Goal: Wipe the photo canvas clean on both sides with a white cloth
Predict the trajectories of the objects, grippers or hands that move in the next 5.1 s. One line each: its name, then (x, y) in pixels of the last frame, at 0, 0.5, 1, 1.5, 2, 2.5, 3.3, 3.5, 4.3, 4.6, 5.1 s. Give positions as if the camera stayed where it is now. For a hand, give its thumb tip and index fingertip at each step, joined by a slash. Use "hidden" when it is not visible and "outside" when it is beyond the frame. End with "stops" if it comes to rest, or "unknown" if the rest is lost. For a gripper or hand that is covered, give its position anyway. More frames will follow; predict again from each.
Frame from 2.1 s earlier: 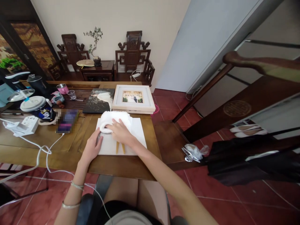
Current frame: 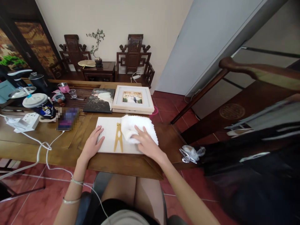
white cloth: (138, 130) (140, 131) (143, 148) (137, 125) (141, 145) (138, 126) (138, 127) (141, 146) (139, 142) (133, 141) (126, 137)
right hand: (143, 145)/(130, 140) (146, 145)/(132, 140) (150, 165)/(134, 163) (142, 138)/(129, 133) (152, 163)/(135, 159) (137, 137)/(128, 132) (136, 140)/(128, 135) (144, 163)/(133, 160) (141, 159)/(129, 156) (136, 156)/(122, 150) (124, 152)/(115, 149)

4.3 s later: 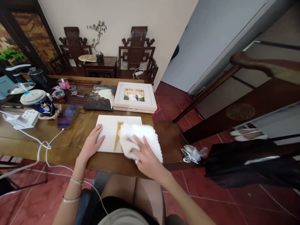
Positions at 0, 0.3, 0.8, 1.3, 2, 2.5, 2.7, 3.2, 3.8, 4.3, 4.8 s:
white cloth: (140, 142) (134, 141) (127, 136) (125, 122) (119, 130) (118, 118) (137, 120) (139, 133) (141, 149) (136, 122) (139, 146)
right hand: (141, 160)/(130, 156) (136, 157)/(123, 150) (124, 152)/(115, 149) (121, 132)/(113, 127) (119, 141)/(111, 138) (109, 124)/(108, 119) (132, 127)/(126, 123) (141, 145)/(132, 142) (145, 167)/(135, 166) (132, 132)/(125, 128) (143, 163)/(135, 163)

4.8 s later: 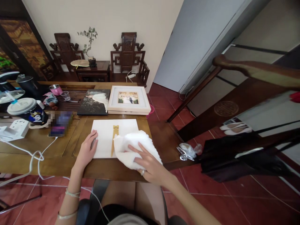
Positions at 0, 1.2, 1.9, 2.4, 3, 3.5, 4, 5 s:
white cloth: (136, 149) (133, 123) (135, 134) (119, 139) (118, 125) (114, 152) (104, 123) (131, 131)
right hand: (141, 167)/(133, 168) (130, 132)/(125, 130) (135, 143)/(132, 140) (118, 155)/(109, 152) (111, 132)/(107, 129) (113, 169)/(105, 168) (95, 129)/(95, 127) (130, 140)/(127, 140)

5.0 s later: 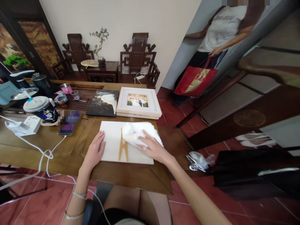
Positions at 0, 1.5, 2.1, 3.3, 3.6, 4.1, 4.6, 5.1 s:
white cloth: (141, 135) (147, 160) (134, 133) (124, 153) (128, 127) (124, 156) (116, 139) (124, 130)
left hand: (105, 142)/(107, 134) (106, 142)/(107, 134) (105, 142)/(106, 134) (104, 142)/(107, 134) (104, 142)/(107, 134) (103, 142)/(106, 134) (97, 143)/(98, 130) (105, 143)/(107, 134)
right hand: (139, 145)/(135, 144) (148, 178)/(140, 181) (123, 140)/(119, 139) (126, 170)/(116, 167) (119, 135)/(115, 133) (122, 175)/(115, 170) (107, 157)/(104, 151) (115, 138)/(112, 136)

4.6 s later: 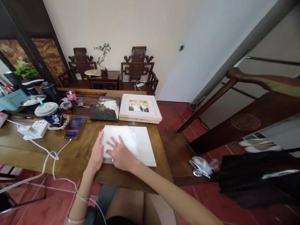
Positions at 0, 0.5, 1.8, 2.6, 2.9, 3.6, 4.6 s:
white cloth: (120, 142) (127, 133) (145, 137) (151, 153) (146, 129) (152, 149) (146, 136)
left hand: (102, 145)/(103, 132) (109, 145)/(110, 137) stops
right hand: (112, 159)/(108, 154) (119, 140)/(116, 139) (143, 146)/(140, 149) (150, 169)/(147, 170) (143, 139)/(142, 141) (155, 165)/(155, 166) (138, 143)/(139, 146)

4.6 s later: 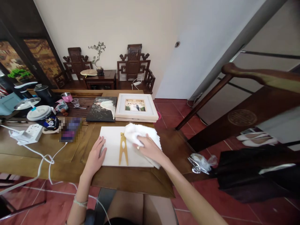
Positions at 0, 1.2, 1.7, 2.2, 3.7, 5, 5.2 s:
white cloth: (142, 137) (126, 139) (126, 144) (124, 148) (115, 131) (141, 131) (146, 148)
right hand: (134, 145)/(135, 148) (118, 154)/(113, 151) (128, 158)/(118, 154) (119, 164)/(111, 162) (116, 141)/(104, 139) (144, 143)/(132, 139) (150, 160)/(137, 158)

